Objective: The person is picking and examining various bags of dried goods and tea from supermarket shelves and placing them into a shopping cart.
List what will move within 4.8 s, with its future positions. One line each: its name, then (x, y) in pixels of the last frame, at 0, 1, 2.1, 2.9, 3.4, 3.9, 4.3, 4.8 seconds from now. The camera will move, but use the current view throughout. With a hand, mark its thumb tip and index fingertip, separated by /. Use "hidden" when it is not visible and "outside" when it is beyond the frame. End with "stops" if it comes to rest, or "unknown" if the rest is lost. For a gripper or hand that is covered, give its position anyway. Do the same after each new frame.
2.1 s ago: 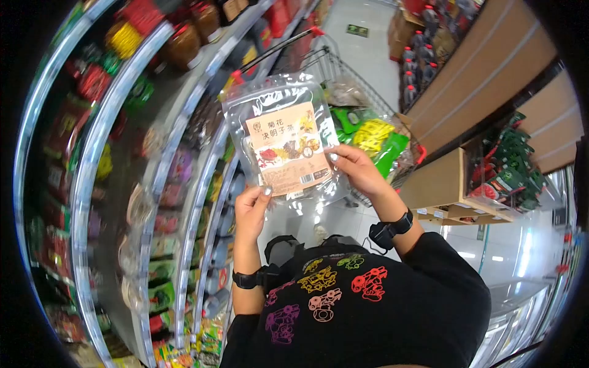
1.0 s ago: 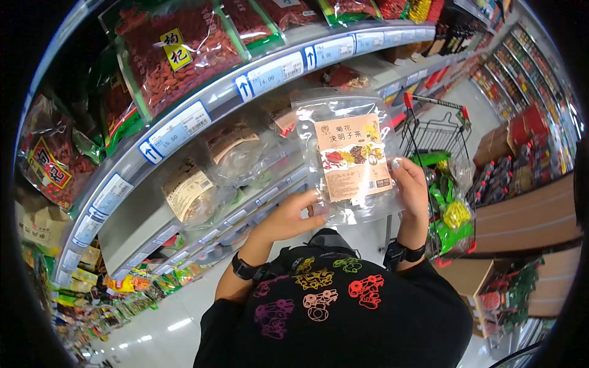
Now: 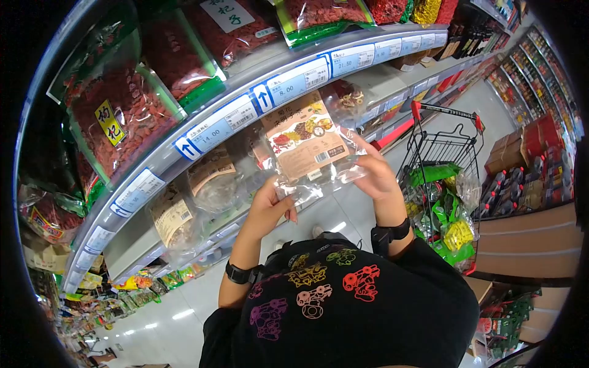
clear tea bag with peach label: (306, 143) (298, 149) (304, 149) (328, 142) (330, 142) (320, 142) (292, 144) (284, 147)
left hand: (293, 198)/(294, 178) (279, 201)/(289, 193) (285, 205)/(294, 210) (308, 193)/(315, 201) (308, 194)/(316, 200) (299, 196)/(307, 203) (265, 182)/(279, 193) (263, 187)/(275, 177)
right hand: (356, 159)/(337, 131) (338, 148)/(323, 135) (350, 150)/(336, 135) (378, 155)/(366, 138) (374, 158)/(366, 137) (367, 152)/(358, 133) (332, 143)/(328, 126) (316, 135)/(319, 123)

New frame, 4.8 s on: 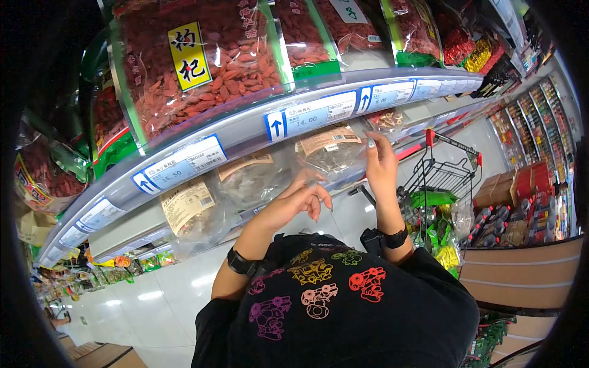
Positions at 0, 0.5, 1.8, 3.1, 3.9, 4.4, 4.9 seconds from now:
clear tea bag with purple label: (462, 212) (462, 212) (462, 212) (465, 218) (477, 226) (481, 244) (462, 265)
left hand: (313, 186)/(324, 178) (314, 201)/(322, 176) (336, 243)/(331, 246) (455, 201)/(450, 208) (469, 212)/(466, 214) (461, 244)/(455, 251) (423, 304)/(421, 297)
right hand: (367, 145)/(369, 134) (369, 149)/(372, 139) (390, 272)/(387, 270) (461, 233)/(454, 231) (468, 241)/(466, 241) (471, 267)/(467, 271) (452, 288)/(448, 282)

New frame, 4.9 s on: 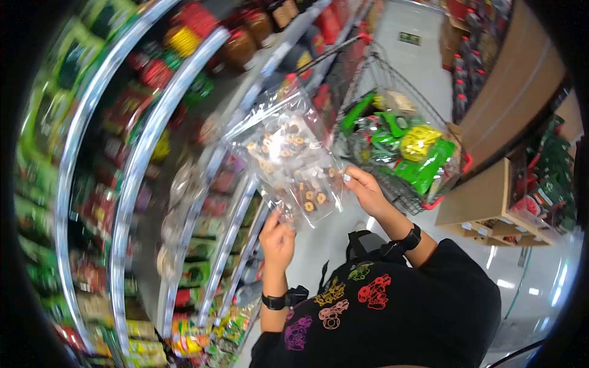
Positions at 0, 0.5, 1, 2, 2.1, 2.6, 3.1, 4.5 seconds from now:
clear tea bag with purple label: (291, 158) (282, 332) (294, 356) (238, 273) (223, 277) (167, 309) (155, 311) (153, 321)
left hand: (295, 226)/(294, 220) (280, 362)/(265, 351) (293, 358)/(285, 347) (229, 293)/(227, 291) (217, 294)/(218, 299) (166, 317)/(168, 321) (164, 320)/(161, 316) (168, 317)/(170, 306)
right hand: (346, 181)/(336, 178) (305, 327)/(289, 336) (300, 365)/outside (260, 261)/(254, 271) (244, 256)/(238, 262) (197, 315)/(189, 306) (169, 314)/(169, 307) (172, 339)/(164, 340)

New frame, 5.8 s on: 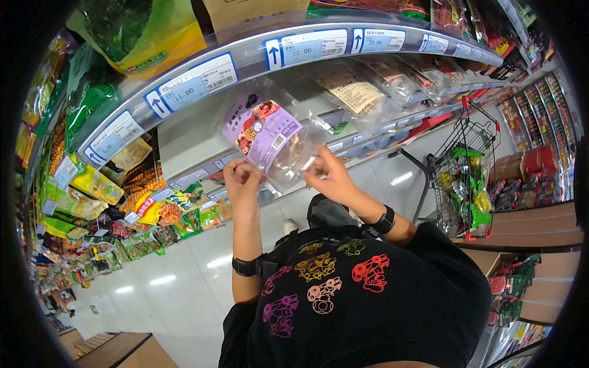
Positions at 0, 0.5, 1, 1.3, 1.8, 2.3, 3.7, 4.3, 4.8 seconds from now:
clear tea bag with purple label: (269, 136) (268, 138) (267, 136) (266, 135) (266, 134) (270, 135) (292, 139) (309, 144) (305, 150)
left hand: (258, 169)/(244, 159) (247, 166)/(234, 149) (247, 167)/(243, 148) (249, 168)/(246, 150) (253, 174)/(252, 161) (262, 175)/(261, 164) (264, 172)/(273, 162) (262, 180)/(269, 164) (283, 198)/(268, 167)
right hand: (306, 176)/(306, 143) (306, 176)/(297, 167) (304, 175)/(300, 177) (303, 180)/(300, 182) (304, 180)/(294, 177) (308, 176)/(300, 178) (315, 185)/(310, 184) (311, 187)/(308, 188) (308, 190)/(303, 188)

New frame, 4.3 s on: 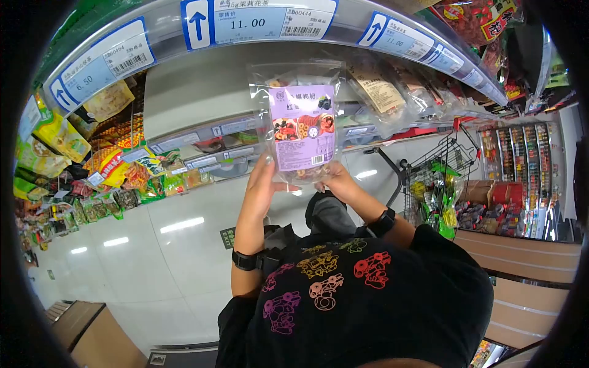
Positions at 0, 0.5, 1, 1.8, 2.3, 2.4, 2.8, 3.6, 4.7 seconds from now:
clear tea bag with purple label: (302, 125) (297, 129) (306, 122) (298, 118) (300, 117) (301, 118) (314, 88) stops
left hand: (271, 160)/(278, 143) (292, 186)/(277, 145) (308, 191)/(297, 154) (303, 190)/(291, 148) (300, 168)/(291, 139) (296, 161)/(291, 136) (265, 149)/(287, 144) (423, 207)/(420, 211) (446, 203)/(438, 205)
right hand: (314, 175)/(311, 176) (312, 179)/(307, 175) (333, 181)/(324, 170) (329, 174)/(320, 171) (332, 166)/(323, 162) (332, 164)/(324, 162) (358, 158)/(335, 150) (435, 245)/(433, 241) (449, 227)/(444, 227)

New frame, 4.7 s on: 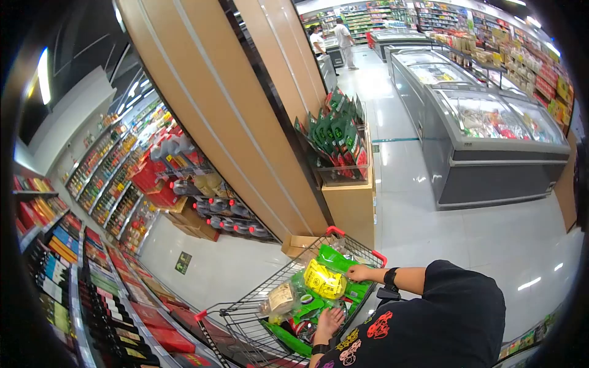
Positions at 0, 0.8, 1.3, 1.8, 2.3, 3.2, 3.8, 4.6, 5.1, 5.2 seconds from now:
clear bag of yellow corn silk tea sachets: (325, 279) (332, 272) (318, 333) outside outside outside outside hidden hidden hidden
left hand: (328, 308)/(337, 308) (339, 300)/(340, 298) (374, 346)/(374, 350) outside unknown
right hand: (345, 275)/(349, 278) (352, 265)/(356, 268) (367, 291)/(370, 291) outside outside outside outside unknown

